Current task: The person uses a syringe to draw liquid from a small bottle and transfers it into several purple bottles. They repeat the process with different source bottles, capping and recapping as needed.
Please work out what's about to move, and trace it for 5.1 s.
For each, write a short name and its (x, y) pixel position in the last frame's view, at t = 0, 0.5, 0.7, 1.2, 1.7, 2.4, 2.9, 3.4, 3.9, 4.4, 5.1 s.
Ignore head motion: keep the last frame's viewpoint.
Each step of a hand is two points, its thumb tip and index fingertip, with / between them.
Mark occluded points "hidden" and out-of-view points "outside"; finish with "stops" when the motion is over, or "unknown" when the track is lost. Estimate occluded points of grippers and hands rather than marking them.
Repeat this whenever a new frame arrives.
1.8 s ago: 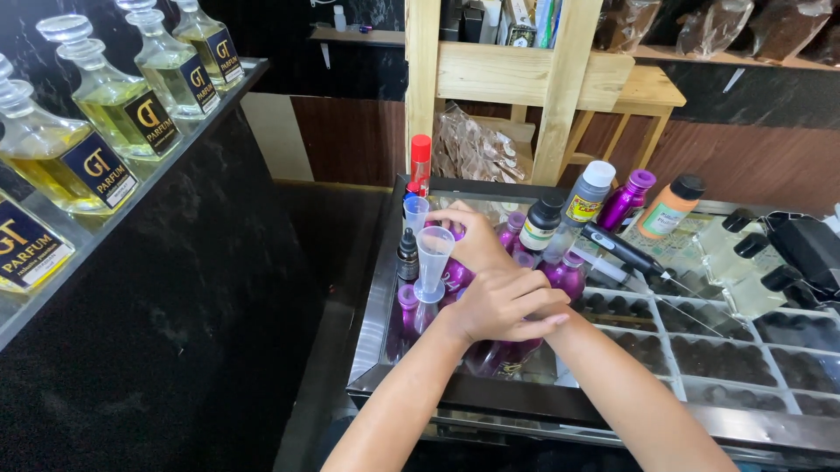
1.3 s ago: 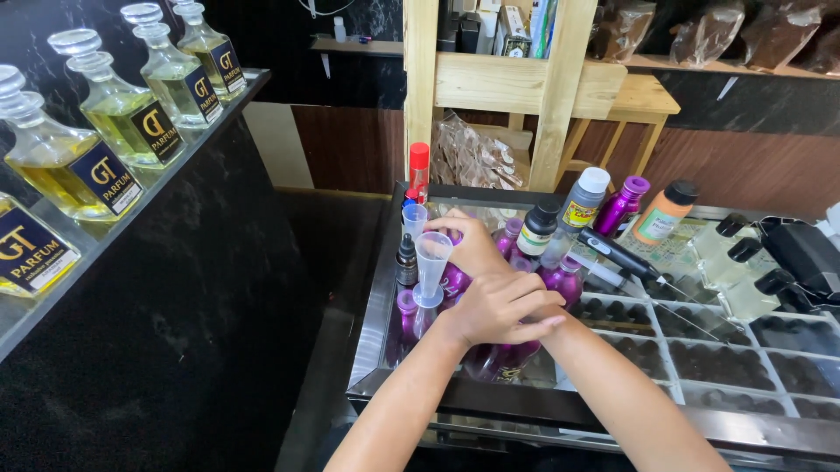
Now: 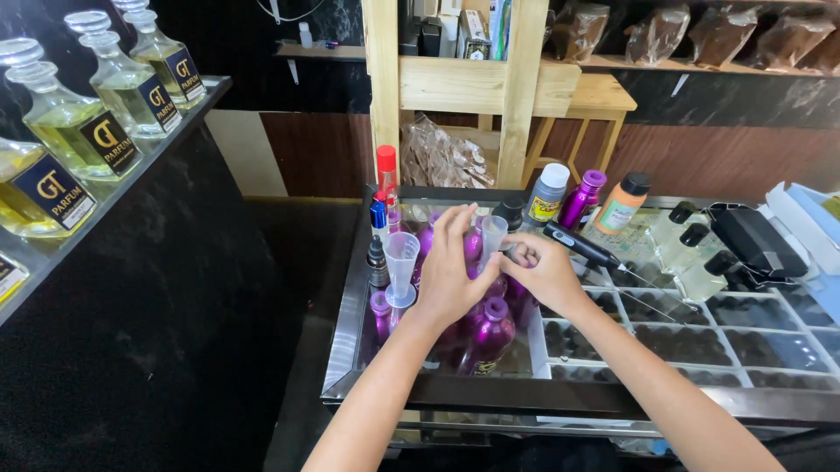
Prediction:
small clear plastic measuring cup: (491, 241) (496, 244) (498, 242) (499, 244) (500, 245) (493, 246) (500, 249) (507, 253) stops
clear syringe with long needle: (567, 262) (567, 262) (567, 262) (556, 260) (560, 244) (589, 221) (613, 216) stops
left hand: (494, 255)/(474, 206) (499, 261)/(489, 242) (498, 259)/(489, 243) (500, 261)/(490, 246) (500, 268)/(489, 249) (487, 268)/(480, 252) (487, 267)/(485, 249) (482, 272)/(491, 250) stops
right hand: (495, 259)/(501, 244) (513, 270)/(509, 246) (553, 259)/(547, 231) (561, 272)/(541, 247) (556, 257)/(542, 222) (607, 209)/(626, 200) (636, 206)/(665, 202) (629, 205)/(675, 191) (626, 207)/(670, 193) (624, 207)/(666, 194) (626, 207)/(662, 199)

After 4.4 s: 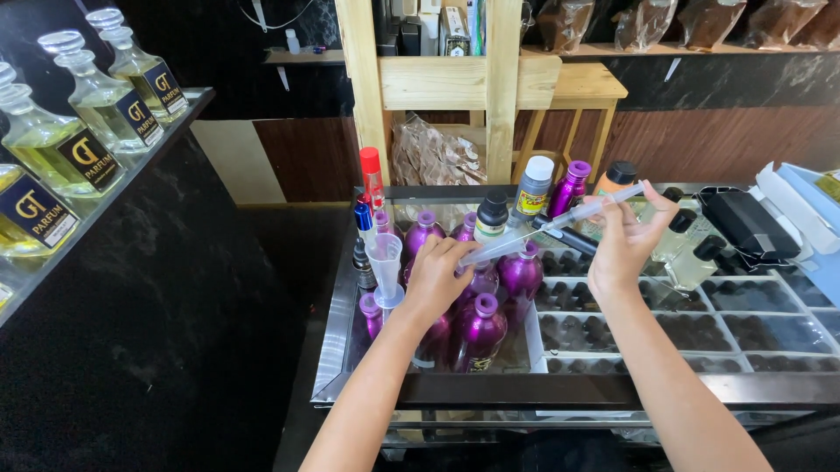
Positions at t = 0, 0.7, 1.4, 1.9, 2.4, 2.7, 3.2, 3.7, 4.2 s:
small clear plastic measuring cup: (493, 249) (494, 250) (494, 249) (494, 249) (483, 243) (471, 238) (468, 237) stops
clear syringe with long needle: (589, 208) (591, 209) (590, 210) (591, 209) (617, 214) (604, 227) (554, 252) (564, 257) (577, 264)
left hand: (471, 270)/(478, 249) (471, 270)/(477, 249) (471, 270)/(477, 249) (470, 270)/(477, 248) (473, 268)/(474, 249) (470, 269)/(466, 246) (464, 264)/(462, 237) stops
right hand: (605, 198)/(645, 183) (607, 198)/(642, 187) (610, 199)/(638, 193) (611, 198)/(637, 197) (644, 204)/(654, 201) (607, 201)/(610, 183) (541, 252)/(533, 234) (515, 268)/(496, 264) (498, 286)/(473, 276)

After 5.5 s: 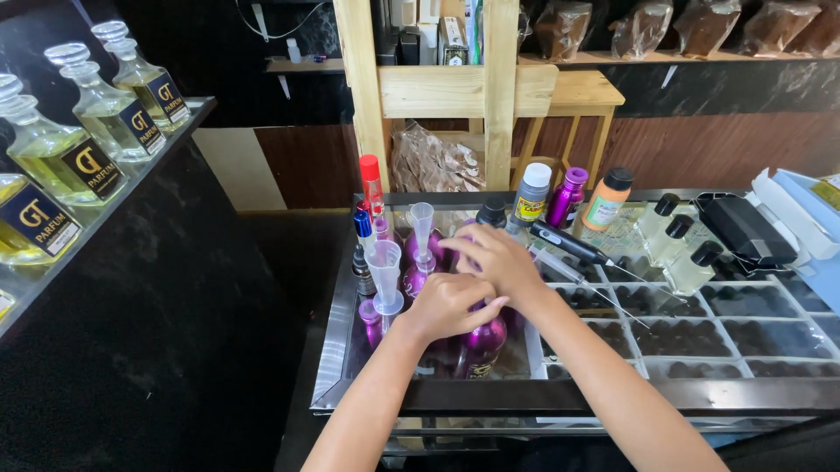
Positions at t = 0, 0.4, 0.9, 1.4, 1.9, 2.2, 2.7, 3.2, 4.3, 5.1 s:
small black bottle with pale label: (490, 220) (490, 230) (478, 260) stops
black screw cap: (493, 206) (495, 204) (481, 238) (479, 235) (481, 234) (480, 234) (481, 233) (481, 234) (483, 233) (498, 240)
left hand: (504, 298)/(484, 304) (490, 280)/(483, 262) (491, 279)/(469, 239) stops
right hand: (461, 256)/(446, 247) (483, 222)/(498, 192) (469, 251)/(482, 232) (480, 245)/(475, 202) (475, 253)/(481, 194) (482, 247)/(478, 205) (471, 255)/(481, 199) (477, 252)/(484, 195) (476, 251)/(484, 204) (493, 256)/(502, 240)

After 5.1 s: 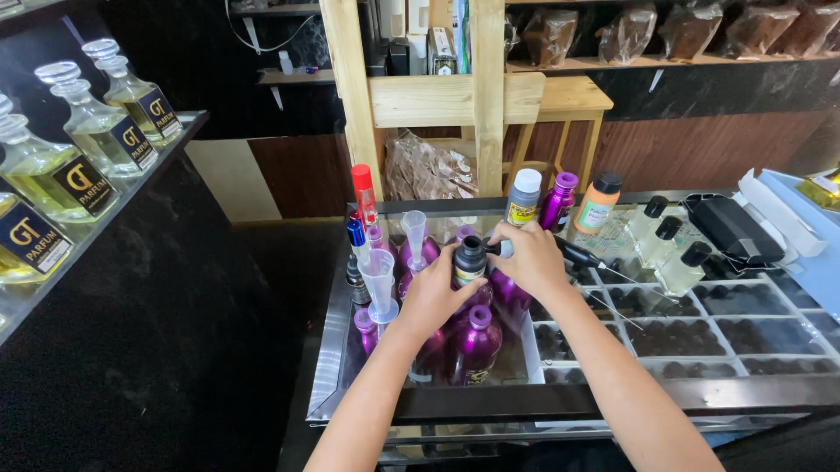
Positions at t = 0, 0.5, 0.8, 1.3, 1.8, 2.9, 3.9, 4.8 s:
clear syringe with long needle: (572, 279) (558, 271) (549, 267) (536, 259) (533, 223) (537, 225) stops
small black bottle with pale label: (469, 264) (469, 265) (467, 264) (467, 266) (468, 266) (481, 277) (491, 285) (490, 283)
left hand: (482, 285)/(462, 249) (482, 285)/(462, 248) (482, 284)/(462, 248) (481, 284)/(461, 249) (483, 285)/(462, 248) (493, 296)/(475, 256) (502, 307)/(485, 263) (502, 305)/(483, 262)
right hand: (486, 262)/(493, 245) (511, 243)/(501, 224) (526, 269)/(522, 246) (521, 267)/(514, 250) (537, 198)/(537, 182) (566, 198)/(554, 192) (565, 196)/(550, 199) (569, 193)/(557, 192)

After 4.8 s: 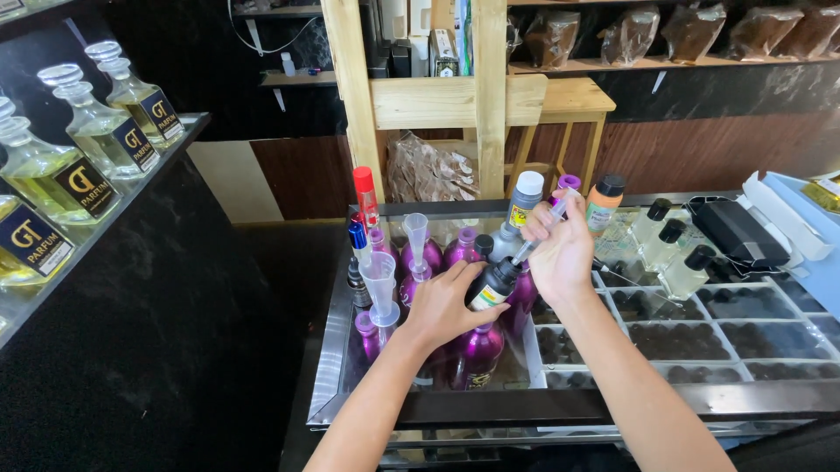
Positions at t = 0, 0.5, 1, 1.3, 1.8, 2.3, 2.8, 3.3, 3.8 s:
clear syringe with long needle: (542, 231) (546, 236) (550, 225) (563, 217) (604, 227) (536, 237) (553, 256) (571, 275) (571, 275)
small black bottle with pale label: (492, 287) (494, 289) (489, 282) (482, 276) (477, 274) stops
left hand: (504, 309)/(486, 266) (505, 310)/(488, 268) (501, 305)/(481, 265) (496, 296)/(476, 258) (491, 292)/(470, 258) (491, 292)/(469, 258) (488, 289)/(465, 258) (488, 289)/(466, 259) (487, 284)/(465, 250)
right hand: (573, 197)/(560, 195) (586, 197)/(565, 194) (592, 191)/(573, 196) (602, 188)/(603, 194) (644, 198)/(632, 203) (523, 226)/(519, 224) (516, 259)/(523, 254) (486, 248)/(479, 223) (480, 251)/(468, 236)

